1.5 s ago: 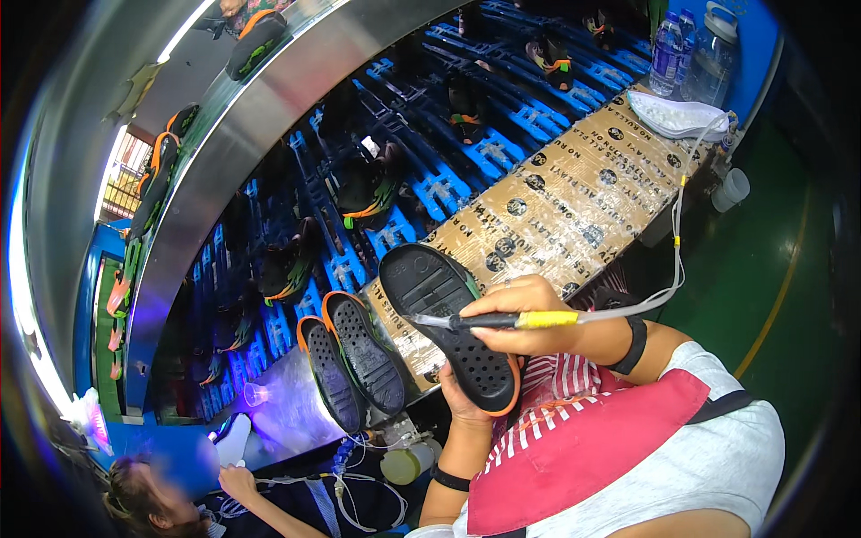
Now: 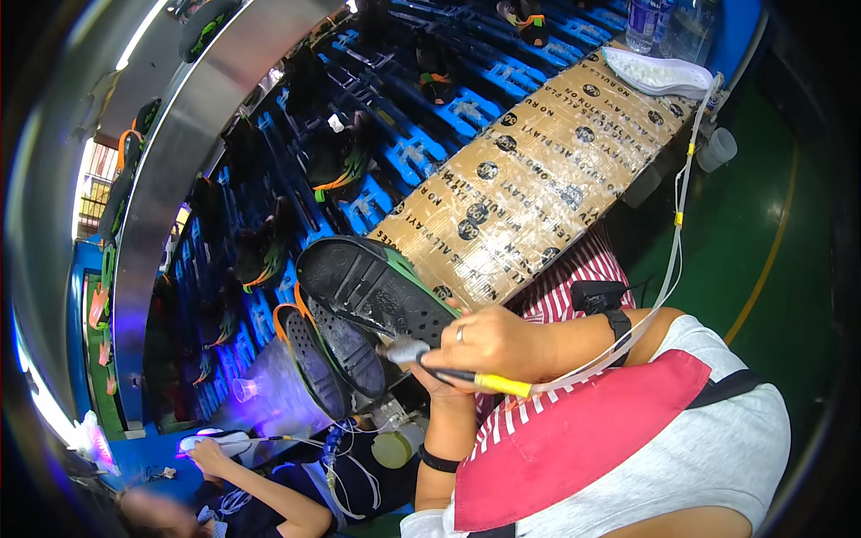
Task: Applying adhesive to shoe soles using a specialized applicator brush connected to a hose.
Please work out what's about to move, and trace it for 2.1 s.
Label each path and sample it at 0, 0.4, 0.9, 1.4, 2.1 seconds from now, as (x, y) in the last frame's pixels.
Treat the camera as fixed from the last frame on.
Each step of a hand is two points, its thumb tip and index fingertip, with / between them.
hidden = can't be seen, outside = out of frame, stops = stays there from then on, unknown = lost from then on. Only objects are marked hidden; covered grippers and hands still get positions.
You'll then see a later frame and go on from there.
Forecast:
black shoe sole with orange and green trim: (381, 296) (363, 304) (336, 323) (329, 316) (429, 288)
glue applicator brush with yellow tape and hose: (460, 374) (466, 384) (477, 370) (485, 383) (485, 378)
left hand: (400, 353)/(425, 307) (381, 346)/(408, 300) (353, 360)/(375, 304) (345, 368)/(382, 307) (381, 334)/(411, 306)
right hand: (454, 371)/(436, 361) (458, 387)/(441, 376) (469, 394)/(444, 379) (479, 399)/(455, 389) (473, 384)/(452, 378)

